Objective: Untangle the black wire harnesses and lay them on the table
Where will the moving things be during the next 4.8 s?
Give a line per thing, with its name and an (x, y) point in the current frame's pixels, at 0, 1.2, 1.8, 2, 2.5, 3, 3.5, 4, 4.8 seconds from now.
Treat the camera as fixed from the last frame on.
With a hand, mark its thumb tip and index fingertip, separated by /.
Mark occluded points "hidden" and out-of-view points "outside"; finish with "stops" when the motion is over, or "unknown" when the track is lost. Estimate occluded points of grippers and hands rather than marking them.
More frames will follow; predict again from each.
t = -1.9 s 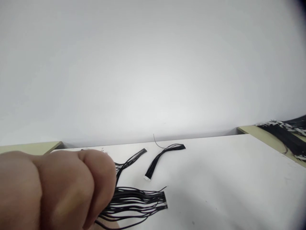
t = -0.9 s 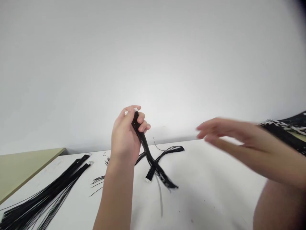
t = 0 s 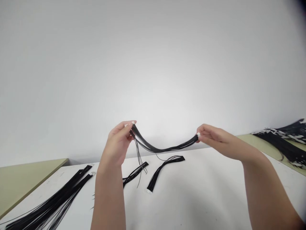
black wire harness with white connectors: (162, 149) (183, 170) (170, 138) (171, 139) (170, 135) (171, 136) (166, 134) (171, 134) (175, 133)
left hand: (133, 123)/(136, 125) (173, 139)/(171, 149) (151, 124)/(153, 133) (153, 125)/(155, 133) (157, 126)/(158, 131) (162, 128)/(161, 136) (151, 125)/(151, 132) (157, 126)/(154, 135) (161, 126)/(158, 134)
right hand: (199, 137)/(200, 140) (176, 141)/(176, 134) (184, 130)/(180, 139) (184, 130)/(182, 138) (182, 136)/(176, 126) (175, 137)/(172, 131) (179, 134)/(182, 144) (183, 136)/(179, 140) (194, 134)/(175, 149)

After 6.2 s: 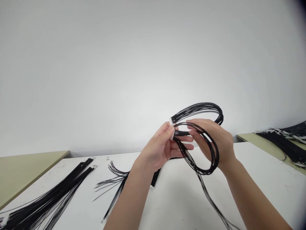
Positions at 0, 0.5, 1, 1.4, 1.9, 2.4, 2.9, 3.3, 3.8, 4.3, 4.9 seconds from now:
black wire harness with white connectors: (196, 131) (195, 127) (198, 127) (193, 125) (195, 128) (198, 136) (199, 137) (200, 139) (199, 139) (198, 136) (198, 135)
left hand: (175, 125)/(178, 131) (169, 123)/(170, 127) (172, 124)/(174, 128) (171, 123)/(172, 127) (171, 122)/(172, 126) (175, 125)/(175, 134) (175, 126)/(175, 136) (177, 127)/(180, 137) (177, 127)/(180, 137) (177, 126)/(178, 136) (177, 126)/(178, 136)
right hand: (192, 132)/(189, 128) (191, 142)/(193, 141) (184, 140)/(178, 140) (189, 138)/(186, 140) (229, 124)/(224, 116) (251, 115)/(258, 105) (217, 141)/(217, 141) (215, 137)/(214, 141) (214, 136)/(214, 139) (209, 133)/(208, 135) (210, 131)/(209, 130)

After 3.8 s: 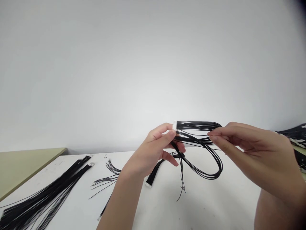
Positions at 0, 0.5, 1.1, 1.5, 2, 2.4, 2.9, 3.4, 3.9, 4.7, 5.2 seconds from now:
black wire harness with white connectors: (199, 142) (198, 139) (198, 138) (199, 138) (196, 138) (197, 138) (195, 143) (194, 144) (184, 118) (188, 119) (192, 128)
left hand: (177, 129)/(180, 139) (176, 128)/(177, 138) (177, 128)/(177, 138) (178, 128)/(177, 138) (176, 127)/(174, 137) (177, 128)/(175, 138) (182, 131)/(180, 143) (183, 133)/(185, 144) (161, 119)/(165, 123) (164, 120)/(169, 124) (170, 122)/(170, 131)
right hand: (214, 140)/(214, 143) (210, 136)/(208, 138) (211, 134)/(210, 133) (209, 134)/(207, 133) (206, 135)/(203, 133) (207, 133)/(203, 132) (196, 135)/(197, 139) (193, 135)/(195, 140) (205, 130)/(204, 131) (193, 140)/(190, 139) (248, 123)/(244, 121)

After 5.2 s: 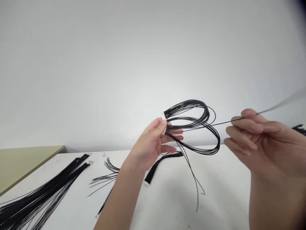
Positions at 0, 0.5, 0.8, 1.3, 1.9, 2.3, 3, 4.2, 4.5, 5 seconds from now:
black wire harness with white connectors: (191, 126) (196, 135) (196, 136) (194, 134) (195, 133) (193, 133) (191, 134) (191, 134) (190, 135) (196, 125)
left hand: (169, 120)/(169, 128) (176, 123)/(177, 134) (182, 127)/(184, 136) (186, 128)/(187, 139) (190, 126)/(189, 137) (189, 124)/(187, 134) (184, 127)/(185, 138) (183, 128)/(187, 139) (183, 128)/(186, 140) (172, 120)/(176, 129)
right hand: (247, 121)/(244, 119) (298, 106)/(298, 104) (210, 138)/(210, 144) (205, 139)/(210, 149) (208, 134)/(215, 144) (203, 130)/(201, 135) (200, 131)/(199, 135) (199, 133)/(198, 137) (197, 132)/(196, 136) (225, 121)/(218, 115)

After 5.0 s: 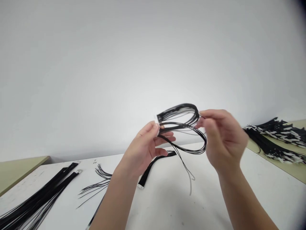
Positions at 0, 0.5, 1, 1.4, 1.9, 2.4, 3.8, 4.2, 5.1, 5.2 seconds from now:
black wire harness with white connectors: (181, 127) (185, 120) (193, 128) (192, 128) (181, 125) (179, 124) (180, 134) (177, 137) stops
left hand: (159, 123)/(163, 131) (152, 122)/(158, 127) (154, 124)/(162, 129) (154, 124)/(162, 129) (154, 124)/(160, 129) (152, 125)/(157, 129) (154, 126)/(157, 134) (157, 127)/(161, 137) (159, 129)/(165, 140) (160, 130)/(165, 141)
right hand: (205, 122)/(199, 117) (183, 146)/(181, 153) (176, 142)/(169, 147) (180, 145)/(168, 144) (181, 140)/(175, 143) (182, 146)/(185, 154) (263, 125)/(257, 120) (188, 141)/(183, 141) (184, 135)/(180, 142) (183, 136)/(179, 142)

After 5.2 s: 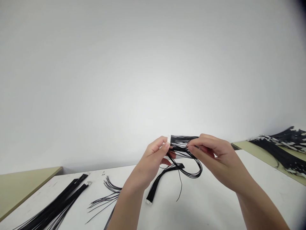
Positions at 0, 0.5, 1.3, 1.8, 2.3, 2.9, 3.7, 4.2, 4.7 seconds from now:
black wire harness with white connectors: (184, 149) (184, 148) (183, 147) (184, 146) (170, 129) (177, 137) (180, 143) stops
left hand: (170, 141)/(174, 152) (170, 140)/(175, 150) (170, 141)/(176, 150) (172, 143)/(175, 155) (152, 132)/(156, 136) (159, 135)/(163, 142) (166, 138)/(170, 145) (168, 139)/(171, 148) (169, 140)/(171, 150)
right hand: (191, 147)/(188, 153) (189, 144)/(187, 149) (187, 143)/(186, 148) (183, 145)/(184, 149) (190, 151)/(185, 144) (254, 130)/(230, 124) (196, 146)/(196, 152) (185, 148)/(187, 157) (186, 150)/(187, 159)

